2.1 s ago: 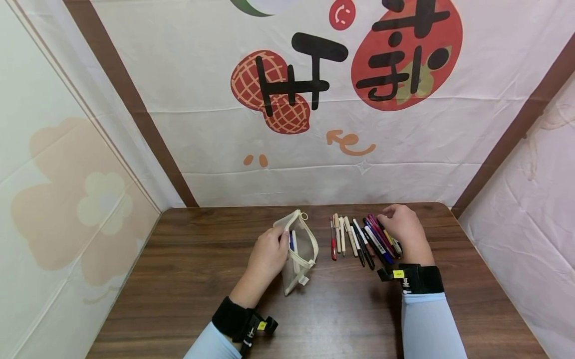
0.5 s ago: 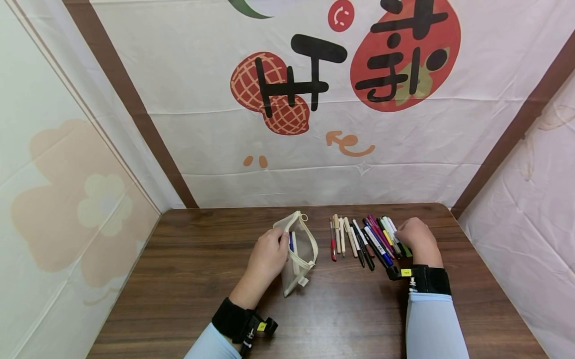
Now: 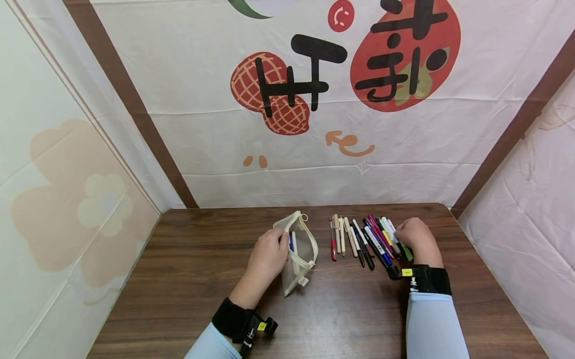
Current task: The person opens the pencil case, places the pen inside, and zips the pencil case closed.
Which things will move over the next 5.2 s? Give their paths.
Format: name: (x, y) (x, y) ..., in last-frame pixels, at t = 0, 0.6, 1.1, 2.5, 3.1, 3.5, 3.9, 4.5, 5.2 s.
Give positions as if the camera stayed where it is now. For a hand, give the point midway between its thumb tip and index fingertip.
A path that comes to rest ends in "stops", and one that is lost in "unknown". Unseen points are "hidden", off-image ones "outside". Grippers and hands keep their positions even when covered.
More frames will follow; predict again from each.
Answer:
white and green pen: (400, 238) (401, 239) (394, 224) (296, 249) hidden hidden hidden hidden hidden
right hand: (388, 235) (387, 236) (382, 215) (289, 241) (322, 220) (349, 212) (372, 216) (385, 228) (380, 233)

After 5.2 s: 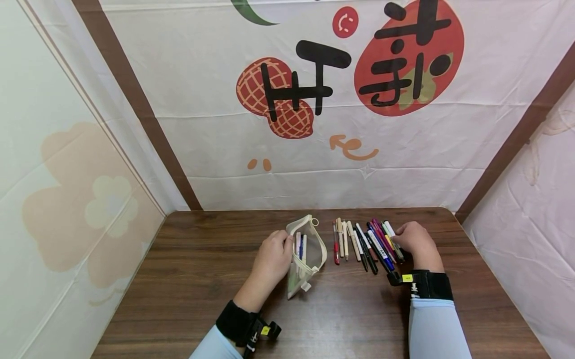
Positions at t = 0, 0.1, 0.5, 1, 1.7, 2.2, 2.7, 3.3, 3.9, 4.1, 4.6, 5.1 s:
white marker with black cap: (395, 240) (395, 240) (395, 240) (394, 228) (361, 213) (324, 228) (303, 247) (297, 250) stops
right hand: (383, 237) (383, 238) (384, 241) (381, 228) (347, 214) (314, 227) (294, 248) (312, 235) (346, 221) (356, 220) (378, 225) (382, 235)

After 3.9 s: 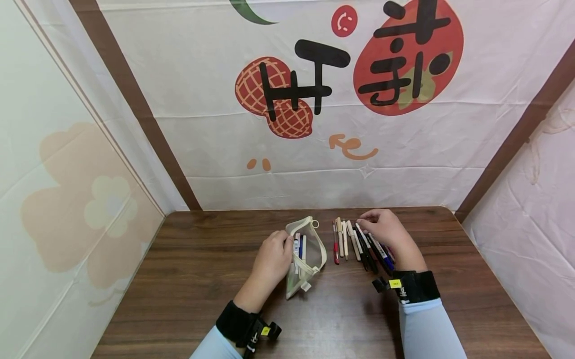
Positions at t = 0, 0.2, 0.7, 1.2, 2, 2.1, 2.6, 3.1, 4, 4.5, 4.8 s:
slim off-white pen: (392, 241) (392, 241) (392, 241) (392, 241) (392, 241) (392, 242) (393, 237) (383, 223) (317, 240) (304, 252) (301, 253)
right hand: (345, 221) (356, 220) (378, 225) (382, 234) (379, 239) (379, 239) (383, 237) (372, 221) (306, 234) (294, 247) (308, 236)

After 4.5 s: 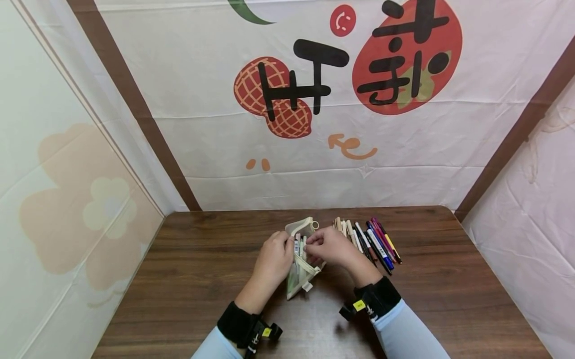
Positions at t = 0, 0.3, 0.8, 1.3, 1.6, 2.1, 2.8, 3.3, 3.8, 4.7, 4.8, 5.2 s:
yellow and black pen: (390, 242) (390, 242) (390, 242) (390, 242) (390, 242) (390, 242) (390, 242) (390, 244) (391, 243) (356, 221) (349, 222) (320, 238)
right hand: (294, 247) (308, 236) (333, 222) (358, 221) (369, 223) (379, 231) (375, 237) (375, 239) (376, 237) (345, 215) (339, 215) (312, 226)

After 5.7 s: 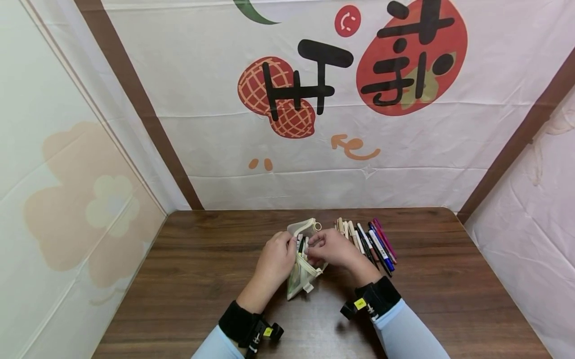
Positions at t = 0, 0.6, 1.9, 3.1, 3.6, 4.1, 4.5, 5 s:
magenta pen: (385, 238) (385, 238) (385, 238) (384, 230) (365, 222) (338, 227) (316, 243) (312, 252)
right hand: (295, 249) (325, 228) (369, 236) (369, 227) (352, 220) (327, 224) (305, 240) (301, 246)

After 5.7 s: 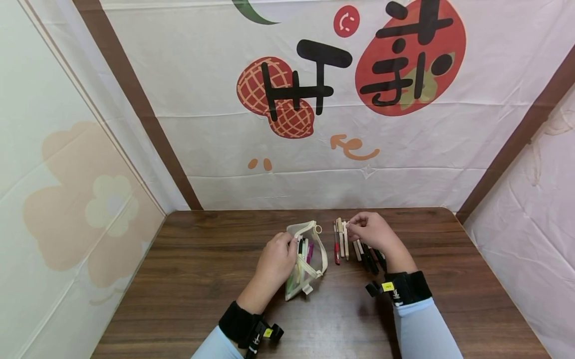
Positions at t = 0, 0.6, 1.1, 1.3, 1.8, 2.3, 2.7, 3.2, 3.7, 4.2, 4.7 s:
clear pen with red cap: (386, 245) (386, 245) (386, 245) (386, 245) (386, 245) (386, 244) (384, 239) (366, 225) (339, 224) (313, 241) (309, 251)
right hand: (336, 226) (354, 225) (369, 230) (369, 233) (368, 238) (367, 238) (369, 231) (356, 209) (331, 208) (302, 229) (303, 236)

